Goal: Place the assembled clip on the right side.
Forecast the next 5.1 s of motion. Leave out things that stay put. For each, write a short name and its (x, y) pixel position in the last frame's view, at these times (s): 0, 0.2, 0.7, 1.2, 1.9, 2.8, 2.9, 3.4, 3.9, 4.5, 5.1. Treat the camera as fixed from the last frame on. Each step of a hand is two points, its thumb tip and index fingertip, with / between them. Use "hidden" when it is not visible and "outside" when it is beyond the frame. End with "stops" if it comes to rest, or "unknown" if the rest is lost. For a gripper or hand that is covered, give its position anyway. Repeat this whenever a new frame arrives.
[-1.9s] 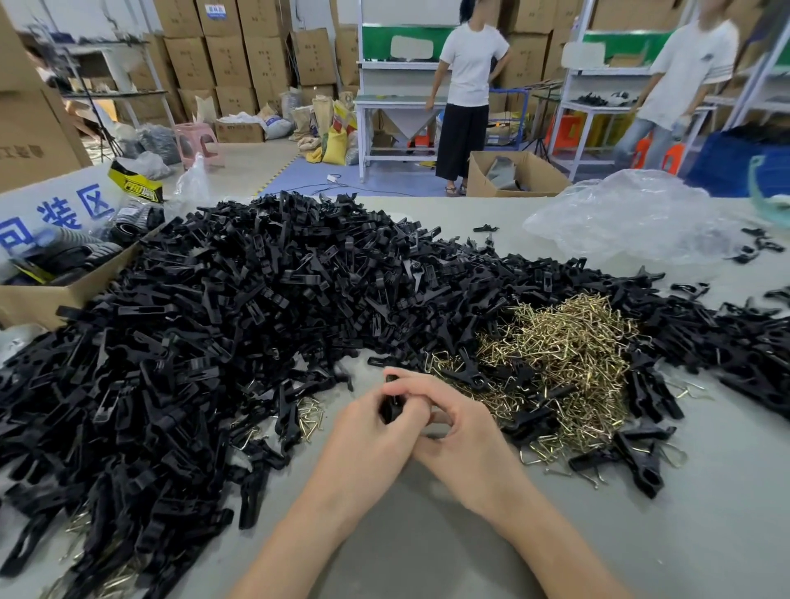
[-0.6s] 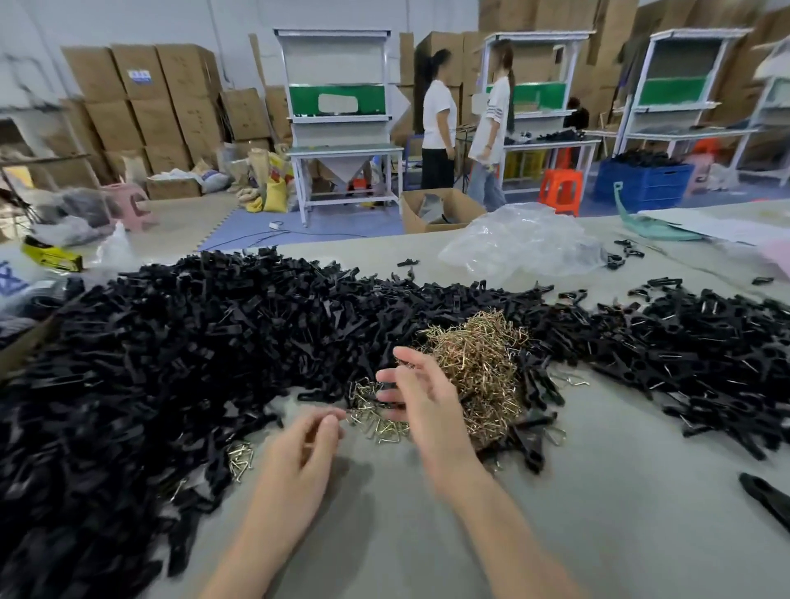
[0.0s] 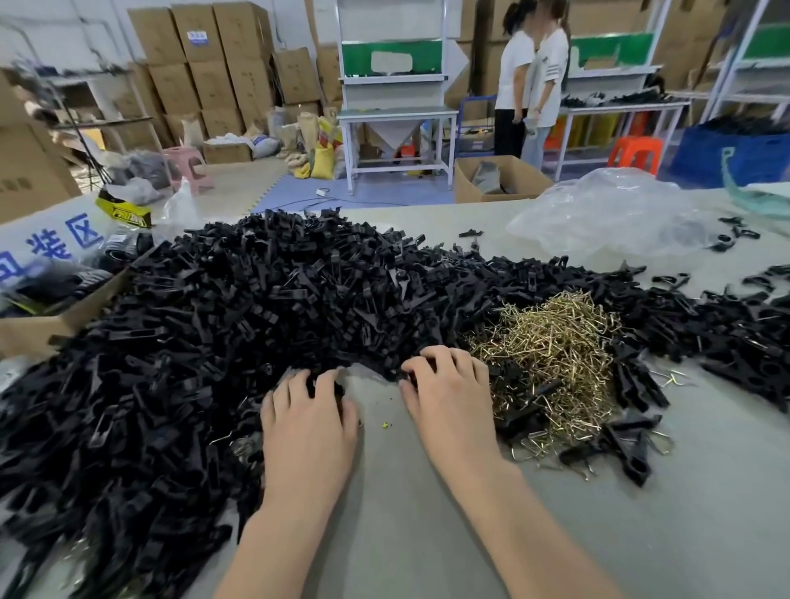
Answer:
black plastic clip: hidden hidden (409, 357) (451, 388) (429, 393) (421, 393) (420, 393) (428, 396) (451, 375) (444, 378) (418, 392)
black plastic clip half: hidden hidden hidden (359, 399) (398, 384) (411, 378) (411, 378) hidden hidden hidden hidden
brass wire spring: hidden hidden hidden hidden hidden hidden hidden hidden hidden (384, 424) (394, 387)
left hand: (338, 409)/(327, 384) (338, 409)/(321, 382) (330, 390)/(321, 400) (336, 411)/(352, 388) (410, 398)/(411, 379) (410, 397)/(418, 384) (407, 395)/(418, 385) (394, 393)/(412, 375) (320, 431)/(313, 416) (374, 407)/(385, 399) (390, 385)/(404, 382)
right hand: (406, 385)/(411, 371) (396, 385)/(409, 371) (428, 355)/(417, 352) (469, 361)/(449, 362) (428, 393)/(424, 368) (422, 400)/(416, 368) (421, 402)/(417, 368) (419, 407)/(414, 381) (439, 381)/(444, 361) (433, 387)/(437, 364) (406, 412)/(424, 391)

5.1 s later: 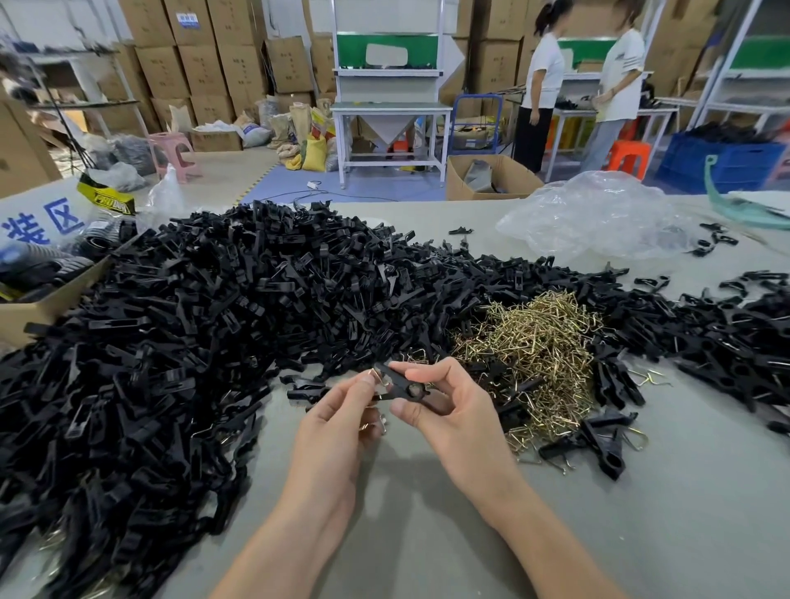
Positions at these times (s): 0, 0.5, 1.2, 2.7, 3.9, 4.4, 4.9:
black plastic clip: (404, 387) (399, 387) (403, 386) hidden (385, 415) (403, 394) (458, 364)
left hand: (376, 379)/(390, 377) (376, 378)/(385, 374) (385, 383)/(398, 380) (411, 380)/(440, 416) (394, 370)/(409, 421) (397, 393)/(414, 397) (398, 379)/(416, 372)
right hand: (391, 406)/(410, 386) (388, 404)/(407, 386) (396, 402)/(413, 385) (380, 436)/(358, 404) (378, 434)/(366, 396) (393, 409)/(393, 374) (457, 375)/(459, 354)

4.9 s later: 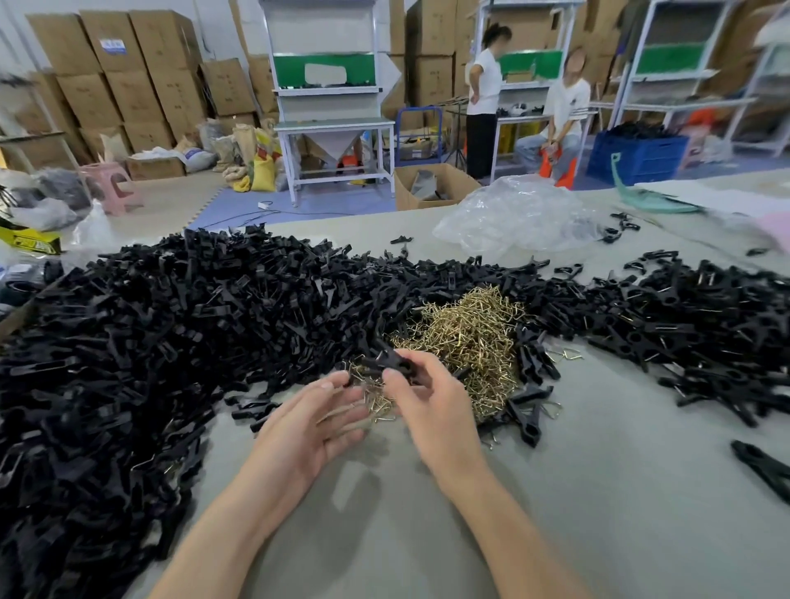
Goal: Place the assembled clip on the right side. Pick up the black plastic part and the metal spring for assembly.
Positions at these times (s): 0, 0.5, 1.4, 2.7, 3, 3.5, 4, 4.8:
black plastic clip: hidden hidden (343, 383) (341, 384) (336, 389) (337, 389) (338, 384) (351, 364)
black plastic clip half: hidden hidden (287, 402) (318, 377) (328, 377) (330, 379) hidden hidden
left hand: (333, 383)/(353, 375) (457, 359)/(475, 351) (284, 409)/(283, 393) (315, 383)/(317, 365) (321, 388)/(325, 375) (323, 390)/(331, 381) (308, 386)/(321, 375) (295, 379)/(305, 394)
right hand: (387, 372)/(389, 352) (537, 305)/(529, 299) (344, 383)/(327, 363) (346, 374)/(333, 353) (342, 382)/(331, 361) (343, 382)/(330, 360) (343, 380)/(334, 362) (358, 371)/(354, 350)

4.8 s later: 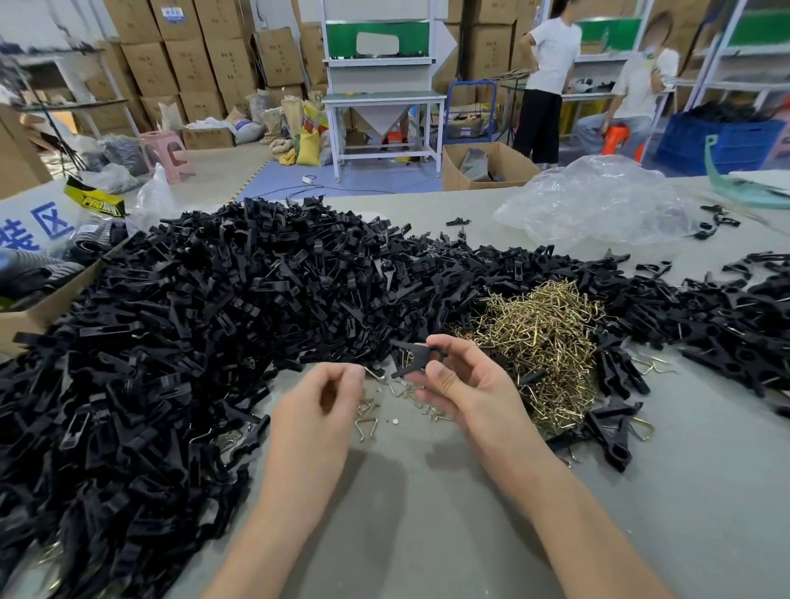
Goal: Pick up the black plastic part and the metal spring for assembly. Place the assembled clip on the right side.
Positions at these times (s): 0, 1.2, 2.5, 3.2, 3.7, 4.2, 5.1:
black plastic clip: (417, 357) (368, 397) hidden (365, 410) (416, 360) hidden hidden
left hand: (358, 369)/(368, 386) (412, 383)/(424, 405) (366, 380)/(422, 396) (359, 384)/(385, 429) (347, 367)/(412, 398) (351, 369)/(400, 396) (347, 387)/(351, 370)
right hand: (423, 365)/(422, 342) (375, 416)/(371, 388) (376, 441)/(368, 358) (364, 441)/(355, 366) (406, 372)/(413, 349) (539, 320)/(527, 306) (408, 374)/(388, 355)

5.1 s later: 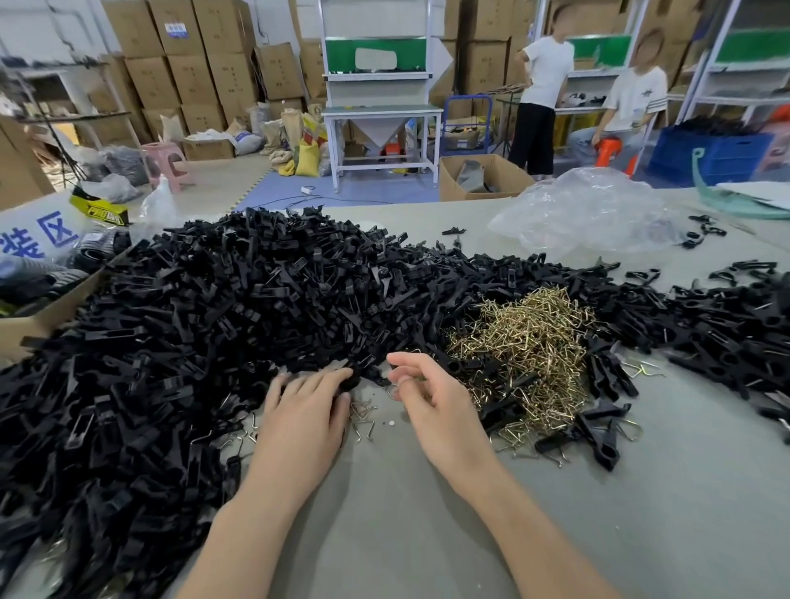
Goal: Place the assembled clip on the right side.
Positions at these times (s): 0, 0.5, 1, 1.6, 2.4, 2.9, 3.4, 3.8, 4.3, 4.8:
black plastic clip: hidden (384, 365) (412, 363) (393, 372) (385, 370) (394, 368) (416, 341) (415, 349) (406, 361) (401, 361)
black plastic clip half: (348, 382) (371, 377) (356, 383) (363, 366) (375, 363) hidden hidden hidden hidden hidden
left hand: (343, 390)/(348, 374) (359, 382)/(375, 367) (360, 374)/(363, 358) (361, 376)/(365, 347) (373, 384)/(373, 365) (390, 398)/(389, 356) (371, 396)/(369, 360) (373, 432)/(374, 425) (373, 421)/(373, 400) (374, 419)/(371, 405)
right hand: (403, 378)/(383, 359) (385, 372)/(375, 353) (413, 363)/(398, 348) (390, 379)/(377, 356) (390, 378)/(381, 356) (396, 371)/(392, 355) (409, 360)/(403, 336) (411, 369)/(416, 332) (402, 375)/(401, 339) (399, 378)/(395, 341)

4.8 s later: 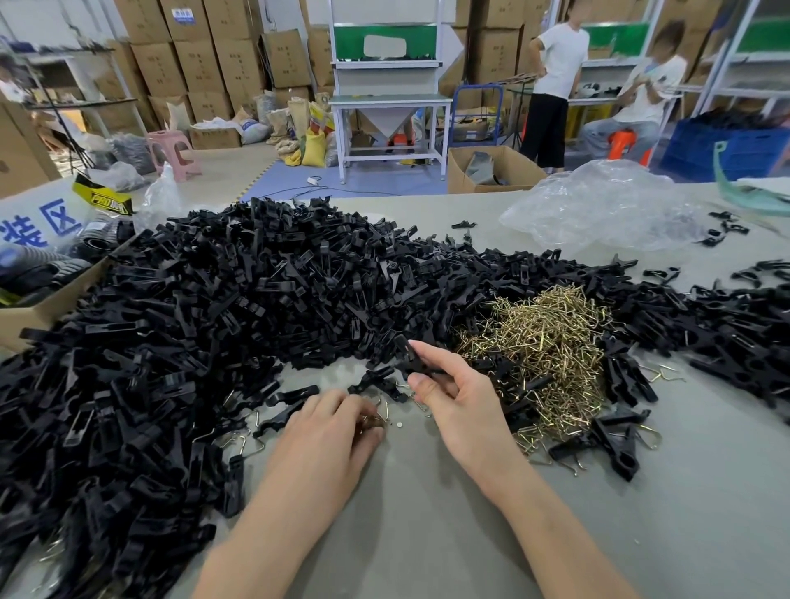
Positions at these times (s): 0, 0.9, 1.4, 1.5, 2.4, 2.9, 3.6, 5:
black plastic clip: (411, 361) (411, 366) (386, 383) (383, 384) (379, 389) (379, 389) (357, 399) (378, 428)
brass wire spring: (373, 420) (375, 407) (364, 378) (360, 374) (362, 390) (363, 393) hidden hidden
left hand: (383, 420)/(379, 406) (375, 409)/(369, 407) (351, 374)/(368, 374) (353, 373)/(364, 376) (348, 389)/(358, 393) (351, 389)/(359, 395) (408, 389)/(384, 411) (396, 399)/(397, 427)
right hand: (409, 378)/(406, 340) (406, 379)/(402, 343) (391, 398)/(382, 365) (389, 399)/(379, 368) (388, 404)/(374, 373) (386, 401)/(372, 371) (377, 425)/(367, 342) (363, 454)/(344, 384)

